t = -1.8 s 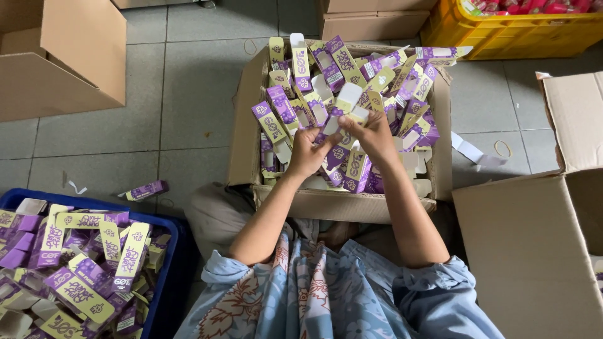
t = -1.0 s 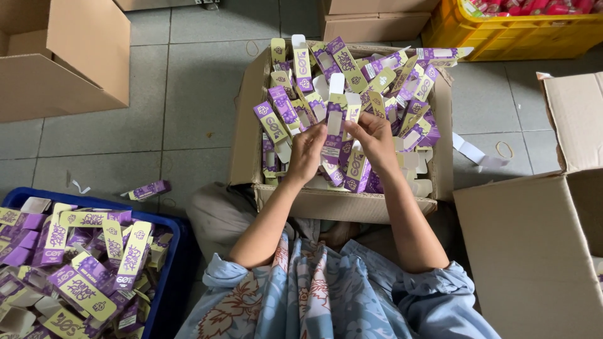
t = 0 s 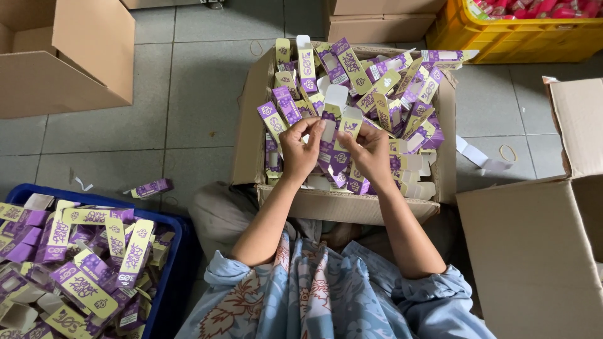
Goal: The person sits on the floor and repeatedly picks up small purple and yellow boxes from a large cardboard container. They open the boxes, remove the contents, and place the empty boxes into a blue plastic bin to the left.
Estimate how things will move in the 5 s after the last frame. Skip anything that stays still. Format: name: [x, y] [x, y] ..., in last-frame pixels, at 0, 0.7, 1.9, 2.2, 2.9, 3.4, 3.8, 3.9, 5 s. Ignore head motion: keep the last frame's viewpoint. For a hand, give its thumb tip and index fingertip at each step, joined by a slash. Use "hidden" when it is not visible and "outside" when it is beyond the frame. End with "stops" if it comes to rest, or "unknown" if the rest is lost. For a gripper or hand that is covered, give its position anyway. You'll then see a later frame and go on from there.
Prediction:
small purple and yellow box: [331, 127] [330, 136] [352, 139] [357, 143] [356, 152] [361, 150] [357, 153] [357, 154] [353, 146]
left hand: [323, 121]/[326, 122] [336, 144]/[332, 111] [351, 146]/[349, 116] [353, 156]/[346, 125] [355, 160]/[359, 142] [354, 168]/[359, 152] [354, 168]/[354, 147] [351, 166]/[347, 139] [347, 157]/[358, 145]
right hand: [338, 134]/[340, 139] [352, 138]/[338, 118] [354, 141]/[358, 118] [356, 144]/[359, 110] [356, 153]/[374, 137] [362, 158]/[366, 157] [357, 164]/[366, 151] [352, 168]/[359, 149] [361, 164]/[362, 159]

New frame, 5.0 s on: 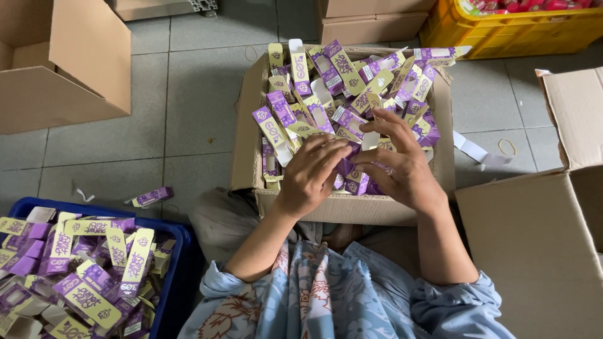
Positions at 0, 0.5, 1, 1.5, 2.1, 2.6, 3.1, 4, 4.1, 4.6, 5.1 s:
small purple and yellow box: [337, 149] [337, 146] [337, 147] [394, 99] [408, 103] stops
small purple and yellow box: hidden hidden hidden hidden hidden [373, 170] [401, 167] [327, 103] [332, 106] [335, 96] [330, 107]
left hand: [342, 158]/[351, 146] [350, 165]/[361, 160] [345, 163]/[348, 151] [313, 155]/[298, 137] [315, 154]/[312, 143] [313, 154]/[310, 146] [336, 131]/[337, 123] [355, 106]/[341, 102] [356, 106]/[336, 114] [342, 95]/[339, 99] [337, 103]/[339, 88]
right hand: [355, 165]/[355, 160] [355, 170]/[364, 145] [345, 164]/[355, 151] [385, 122]/[402, 105] [311, 150]/[332, 114] [378, 159]/[381, 161] [405, 161]/[406, 160] [319, 141]/[326, 105] [324, 133]/[327, 116] [334, 116]/[335, 127] [354, 106]/[357, 82]

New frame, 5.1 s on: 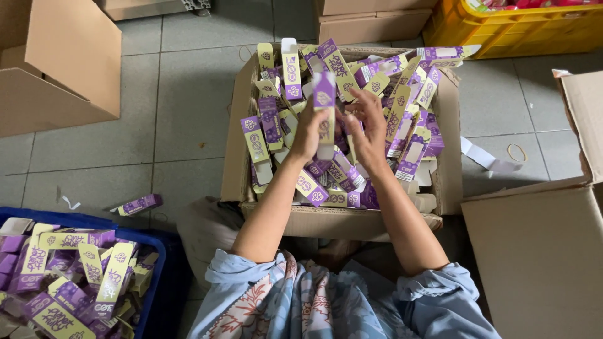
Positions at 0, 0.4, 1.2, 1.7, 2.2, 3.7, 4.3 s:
small purple and yellow box: [324, 113] [345, 117] [350, 127] [343, 126] [345, 125] [345, 133] [345, 138]
left hand: [331, 109]/[333, 93] [346, 122]/[343, 92] [354, 123]/[351, 97] [348, 126]/[343, 96] [358, 139]/[345, 91] [354, 131]/[348, 117] [360, 142]/[346, 142]
right hand: [347, 113]/[351, 87] [354, 116]/[361, 87] [352, 112]/[357, 100] [354, 109]/[358, 103] [353, 115]/[364, 104] [344, 128]/[350, 119] [355, 134]/[353, 132]

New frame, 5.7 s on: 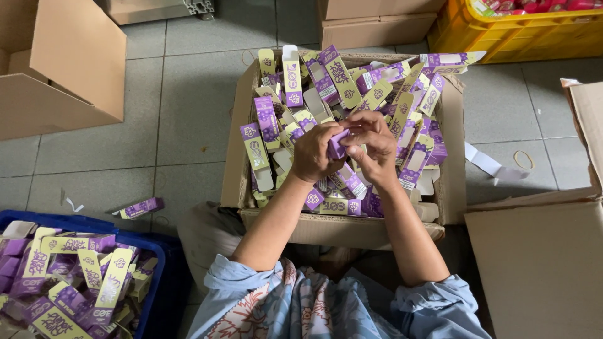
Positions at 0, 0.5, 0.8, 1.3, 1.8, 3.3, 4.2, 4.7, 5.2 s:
small purple and yellow box: [339, 145] [340, 151] [339, 149] [341, 150] [344, 149] [329, 135] [354, 142] [351, 128] [347, 158]
left hand: [348, 148]/[341, 125] [349, 154]/[347, 135] [348, 156]/[343, 132] [345, 153]/[345, 133] [350, 154]/[341, 131] [308, 105]/[331, 112] [329, 113]/[350, 124] [325, 107]/[345, 113] [293, 147]/[273, 119]
right hand: [346, 146]/[343, 142] [345, 152]/[346, 147] [342, 151]/[347, 146] [342, 150]/[344, 153] [356, 143]/[361, 135] [348, 137]/[339, 124] [325, 146]/[344, 105] [337, 137]/[354, 104] [371, 177]/[369, 178]

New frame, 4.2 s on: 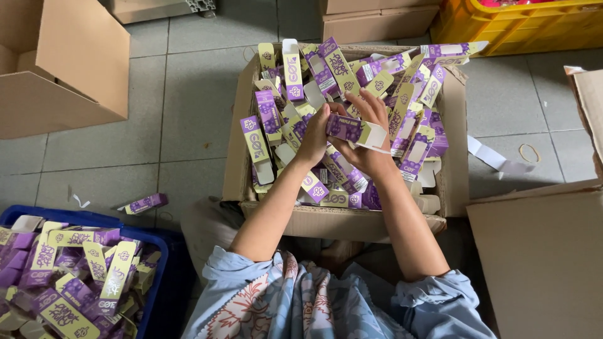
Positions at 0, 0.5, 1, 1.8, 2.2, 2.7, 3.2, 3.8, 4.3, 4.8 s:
small purple and yellow box: [354, 131] [351, 117] [348, 146] stops
small purple and yellow box: hidden hidden hidden [406, 178] [320, 102] [318, 104] [277, 206] [298, 243] [289, 228] [314, 198]
left hand: [330, 104]/[352, 116] [326, 99]/[346, 106] [295, 137]/[275, 110] [300, 166]/[294, 155] [350, 104]/[329, 81] [347, 107]/[329, 106] [297, 200]/[288, 190] [313, 252]/[305, 239] [307, 232]/[299, 213] [325, 209]/[321, 189]
right hand: [326, 138]/[345, 96] [338, 129]/[354, 95] [372, 169]/[371, 170] [425, 188]/[425, 179] [329, 131]/[324, 110] [323, 139]/[329, 131] [329, 211]/[339, 199] [356, 226]/[365, 228] [347, 225]/[361, 208] [350, 224]/[365, 212]

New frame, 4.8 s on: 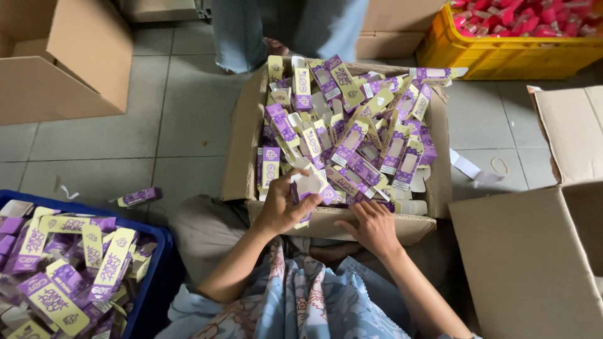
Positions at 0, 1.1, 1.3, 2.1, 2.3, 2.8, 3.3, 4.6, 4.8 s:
small purple and yellow box: [309, 188] [349, 114] [352, 113] [346, 121] [347, 122] [351, 121] stops
left hand: [319, 197]/[315, 181] [351, 110]/[345, 92] [348, 108]/[343, 93] [355, 119]/[346, 91] [355, 120]/[345, 92] [359, 129]/[345, 99] [363, 138]/[355, 106] [362, 131]/[355, 103] [363, 131]/[359, 108]
right hand: [338, 222]/[352, 210] [345, 123]/[352, 90] [344, 119]/[357, 91] [357, 113]/[367, 84] [359, 112]/[359, 87] [360, 115]/[374, 112] [361, 118]/[372, 105] [356, 115]/[356, 114] [355, 117]/[356, 117]

